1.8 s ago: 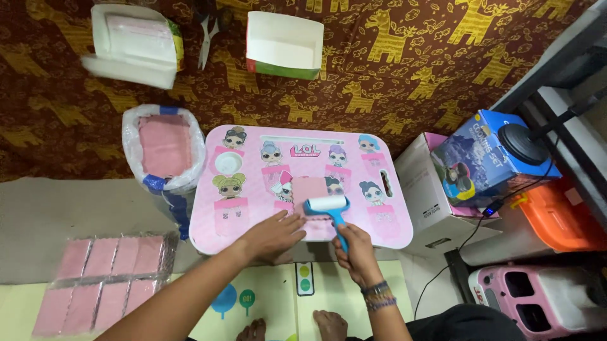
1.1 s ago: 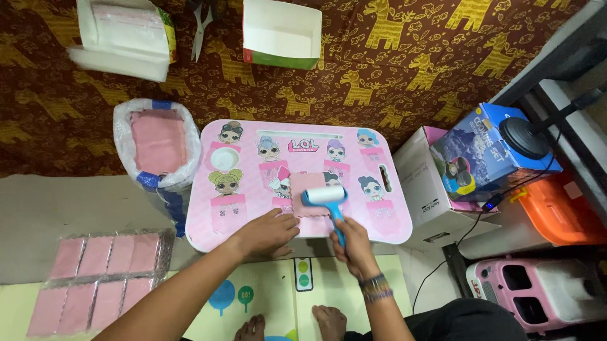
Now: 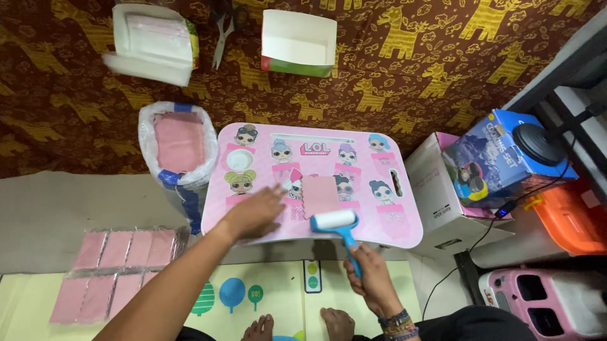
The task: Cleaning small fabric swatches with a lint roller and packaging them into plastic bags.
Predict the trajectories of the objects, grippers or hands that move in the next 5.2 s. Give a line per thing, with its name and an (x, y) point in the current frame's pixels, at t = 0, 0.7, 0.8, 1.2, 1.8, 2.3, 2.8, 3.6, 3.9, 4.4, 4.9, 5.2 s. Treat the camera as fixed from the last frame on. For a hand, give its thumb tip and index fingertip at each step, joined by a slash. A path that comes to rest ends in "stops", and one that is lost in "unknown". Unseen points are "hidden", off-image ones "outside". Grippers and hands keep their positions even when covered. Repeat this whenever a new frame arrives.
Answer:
blue lint roller: (340, 228) (333, 186) (331, 183) (321, 190) (331, 229) (341, 216) (331, 183) (325, 229) (344, 222) (331, 185) (325, 184) (350, 161)
left hand: (278, 228)/(282, 207) (295, 254)/(305, 233) (292, 250)/(296, 236) (266, 221)/(257, 214) (274, 226)/(266, 218) (297, 253)/(308, 227) (294, 253)/(305, 231) (281, 232)/(277, 219) (295, 244)/(306, 221) (290, 260)/(306, 231) (289, 250)/(306, 236) (292, 242)/(309, 235)
right hand: (352, 249)/(346, 248) (340, 199)/(336, 202) (338, 194)/(334, 196) (327, 203)/(322, 205) (339, 250)/(333, 248) (349, 234)/(341, 232) (337, 196)/(331, 197) (335, 250)/(327, 247) (353, 243)/(345, 241) (337, 202)/(331, 202) (331, 192)/(320, 194) (366, 159)/(354, 164)

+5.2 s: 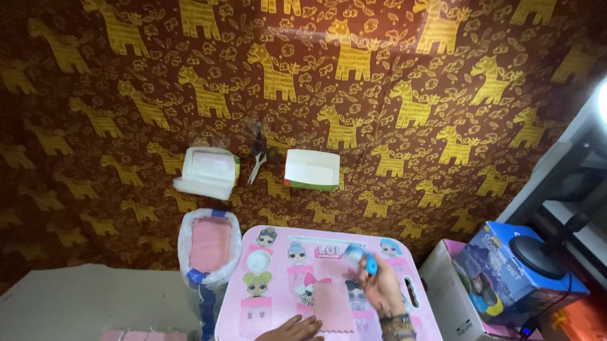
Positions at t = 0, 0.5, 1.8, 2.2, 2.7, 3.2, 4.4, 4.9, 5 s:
blue lint roller: (361, 257) (317, 169) (315, 178) stops
pink fabric swatch: (333, 306) (333, 306) (330, 303) (330, 307) (335, 301) (334, 299) (330, 296) (317, 287) (317, 290)
left hand: outside/(322, 335) (307, 331)/(324, 325) outside/(321, 311) outside/(321, 310) (318, 312)/(317, 287) (320, 305)/(315, 284) (315, 306)/(311, 282) (305, 305)/(304, 283) (305, 306)/(303, 284)
right hand: (374, 255)/(364, 258) (316, 191)/(309, 191) outside/(335, 317) (348, 331)/(340, 320) (345, 317)/(351, 297) (344, 309)/(352, 295) (345, 307)/(340, 299) (322, 297)/(330, 278) (319, 301)/(328, 282)

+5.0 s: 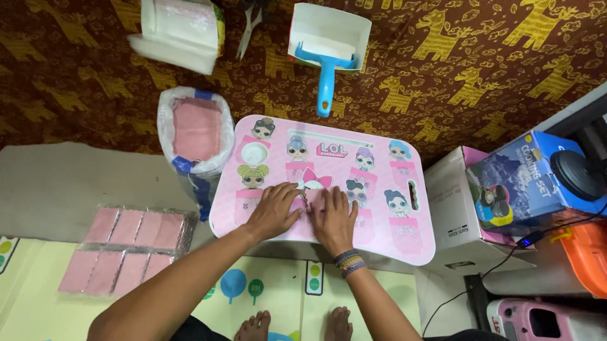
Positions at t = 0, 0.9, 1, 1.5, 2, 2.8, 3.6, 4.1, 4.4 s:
blue lint roller: (328, 63) (328, 63) (328, 63) (332, 61) (349, 184) (329, 184) (351, 209) (336, 197) (331, 186)
left hand: (300, 212)/(300, 191) (298, 244)/(310, 216) (297, 247)/(309, 217) (307, 250)/(316, 223) (307, 262)/(323, 228) (306, 262)/(322, 231) (309, 265)/(324, 246) (316, 264)/(328, 229) (313, 263)/(328, 230)
right hand: (316, 207)/(327, 189) (328, 201)/(335, 177) (336, 180)/(339, 163) (335, 70)/(321, 79) (354, 205)/(352, 208) (330, 197)/(329, 203) (356, 229)/(354, 232) (343, 207)/(347, 201) (338, 195)/(342, 190)

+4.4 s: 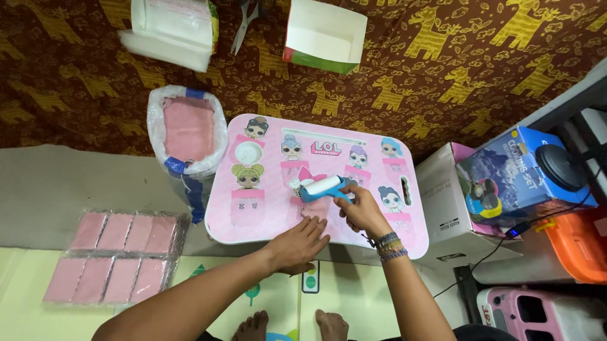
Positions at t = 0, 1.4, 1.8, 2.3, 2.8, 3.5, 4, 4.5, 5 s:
blue lint roller: (328, 190) (322, 219) (343, 200) (326, 187) (325, 171) (326, 223) (331, 199) (319, 186) (322, 182)
left hand: (311, 269)/(326, 235) (304, 288)/(324, 278) (313, 269)/(330, 233) (314, 263)/(327, 227) (311, 256)/(315, 218) (311, 311)/(329, 274) (319, 261)/(330, 229) (312, 267)/(329, 228) (309, 280)/(332, 266)
right hand: (336, 199)/(339, 194) (323, 238)/(329, 228) (352, 213)/(352, 207) (331, 195)/(334, 189) (327, 181)/(331, 176) (328, 243)/(335, 226) (341, 212)/(342, 199) (325, 195)/(327, 184) (325, 197)/(329, 184)

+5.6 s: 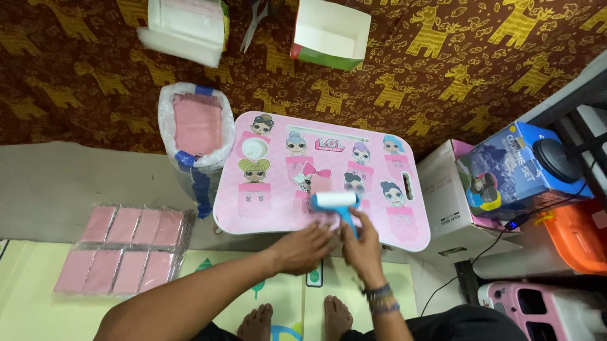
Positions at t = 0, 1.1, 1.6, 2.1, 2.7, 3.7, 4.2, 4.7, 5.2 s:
blue lint roller: (340, 208) (320, 174) (386, 49) (331, 65) (325, 63) stops
small clear plastic bag: hidden hidden hidden hidden hidden hidden (271, 148) (324, 162) (319, 162)
left hand: (318, 262)/(333, 240) (281, 233)/(292, 219) unknown
right hand: (344, 226)/(347, 211) (328, 172)/(317, 176) (375, 90)/(375, 73) (332, 83)/(321, 81) (370, 158)/(359, 162) (368, 188)/(369, 185) (355, 185)/(358, 174) (342, 179)/(337, 175) (339, 157)/(330, 165)

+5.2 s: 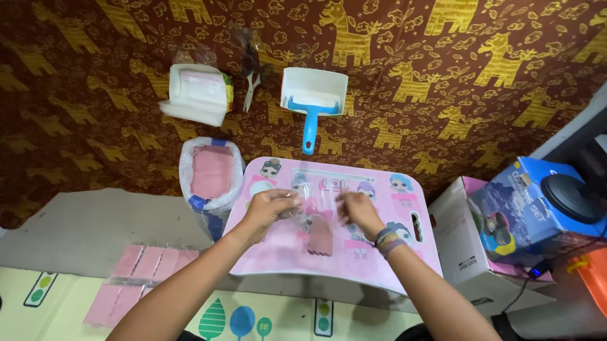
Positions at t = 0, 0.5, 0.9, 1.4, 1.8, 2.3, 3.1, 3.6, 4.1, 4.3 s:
pink fabric swatch: (321, 237) (300, 249) (321, 261) (349, 211) (347, 202) (342, 200) (334, 209) (337, 202) (327, 201) (324, 203)
small clear plastic bag: (319, 199) (307, 190) (309, 193) (326, 199) (328, 198) (328, 199) (324, 208) stops
left hand: (294, 203)/(297, 196) (285, 193)/(287, 187) (285, 192)/(288, 185) (308, 200)/(310, 190) (312, 198)/(314, 188) (312, 199)/(313, 188) (313, 197)/(322, 196) (312, 192)/(323, 196) (317, 193)/(330, 195) (319, 195)/(332, 200)
right hand: (339, 194)/(332, 201) (286, 285)/(293, 243) (331, 258)/(328, 251) (351, 208)/(348, 202) (351, 199)/(348, 195) (347, 197)/(347, 194) (343, 206)/(342, 202) (347, 201)/(348, 195) (346, 187)/(342, 196) (339, 202)/(342, 196)

